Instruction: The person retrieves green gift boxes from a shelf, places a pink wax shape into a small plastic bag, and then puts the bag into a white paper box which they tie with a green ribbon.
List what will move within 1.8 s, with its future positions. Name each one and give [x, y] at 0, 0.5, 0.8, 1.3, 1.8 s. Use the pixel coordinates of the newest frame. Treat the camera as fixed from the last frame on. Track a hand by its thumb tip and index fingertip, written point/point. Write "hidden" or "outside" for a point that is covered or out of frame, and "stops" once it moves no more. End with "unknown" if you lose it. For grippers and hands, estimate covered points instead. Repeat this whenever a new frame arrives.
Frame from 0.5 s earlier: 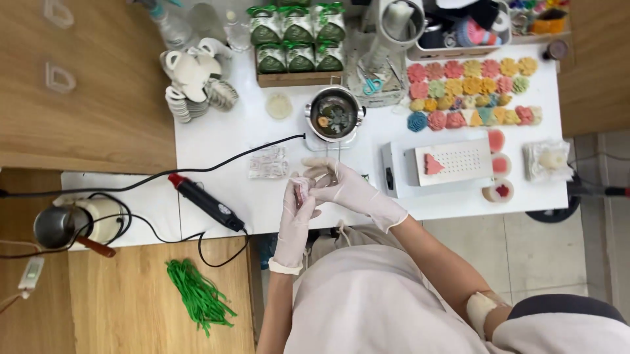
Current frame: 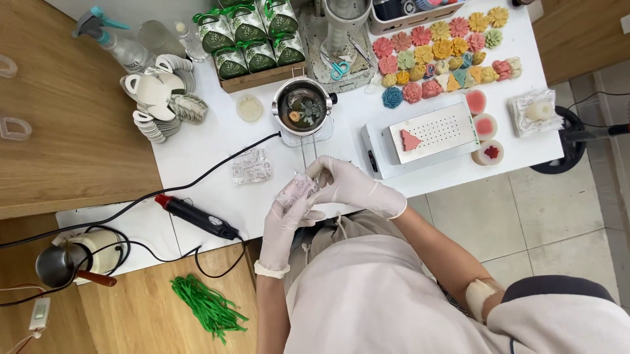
small patterned plastic bag with pink contents: [296, 191] [327, 170] [348, 164] [362, 172] [357, 156]
left hand: [297, 193]/[298, 181] [309, 175]/[312, 165] [327, 159]/[337, 156] [340, 165]/[348, 154] [369, 165]/[360, 150]
right hand: [311, 204]/[309, 181] [346, 180]/[344, 155] [372, 177]/[371, 164] [394, 179]/[396, 177] [399, 158]/[396, 150]

